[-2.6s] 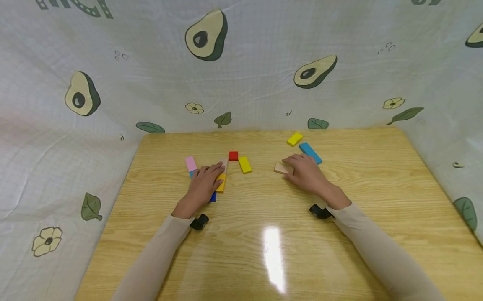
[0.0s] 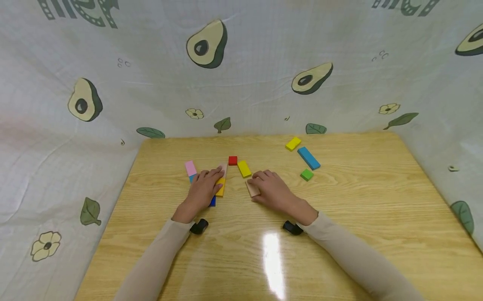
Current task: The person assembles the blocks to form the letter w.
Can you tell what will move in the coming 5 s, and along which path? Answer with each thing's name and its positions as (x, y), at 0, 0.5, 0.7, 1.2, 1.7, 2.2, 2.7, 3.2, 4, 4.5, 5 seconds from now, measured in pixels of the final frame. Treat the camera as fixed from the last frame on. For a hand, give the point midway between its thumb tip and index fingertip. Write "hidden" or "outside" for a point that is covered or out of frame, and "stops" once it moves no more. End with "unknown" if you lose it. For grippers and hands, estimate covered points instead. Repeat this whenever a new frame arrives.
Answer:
right hand: (251, 192) (251, 190) (250, 189) (249, 189) (249, 188) (254, 186) (278, 182) (300, 180) (310, 180) stops

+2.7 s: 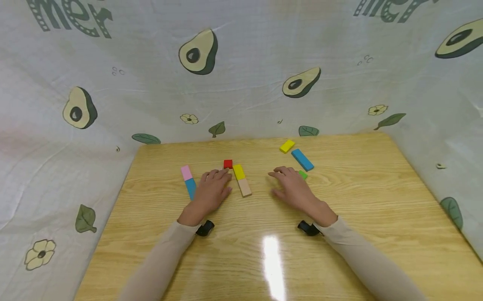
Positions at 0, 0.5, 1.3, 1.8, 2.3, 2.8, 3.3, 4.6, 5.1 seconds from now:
green square block: (303, 175) (303, 175) (303, 175) (300, 177) (299, 178) (289, 181) (273, 192) (257, 197) (257, 197)
left hand: (232, 184) (247, 185) stops
right hand: (272, 184) (293, 181) (303, 181) (302, 181) (301, 180) (291, 183) (275, 194) (259, 199) (281, 182)

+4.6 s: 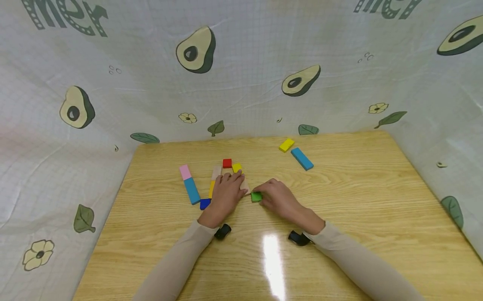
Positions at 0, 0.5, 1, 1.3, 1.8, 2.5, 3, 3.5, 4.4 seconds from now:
long light blue block: (303, 159) (303, 159) (303, 159) (303, 159) (303, 159) (301, 160) (302, 160) (300, 161) (281, 177)
right hand: (259, 199) (280, 181) (302, 165) (305, 164) (309, 162) (306, 161) (304, 160) (301, 162) (281, 178)

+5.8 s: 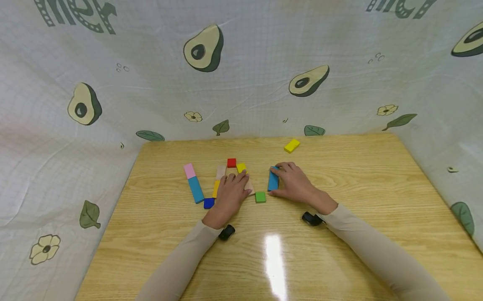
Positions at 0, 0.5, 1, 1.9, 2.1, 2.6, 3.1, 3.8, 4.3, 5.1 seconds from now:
yellow rectangular block: (292, 145) (292, 145) (292, 145) (292, 145) (292, 145) (292, 145) (292, 145) (291, 145) (290, 146) (281, 156)
right hand: (272, 182) (272, 183) (271, 184) (291, 158) (295, 155) (299, 148) (297, 146) (295, 146) (294, 146) (285, 156)

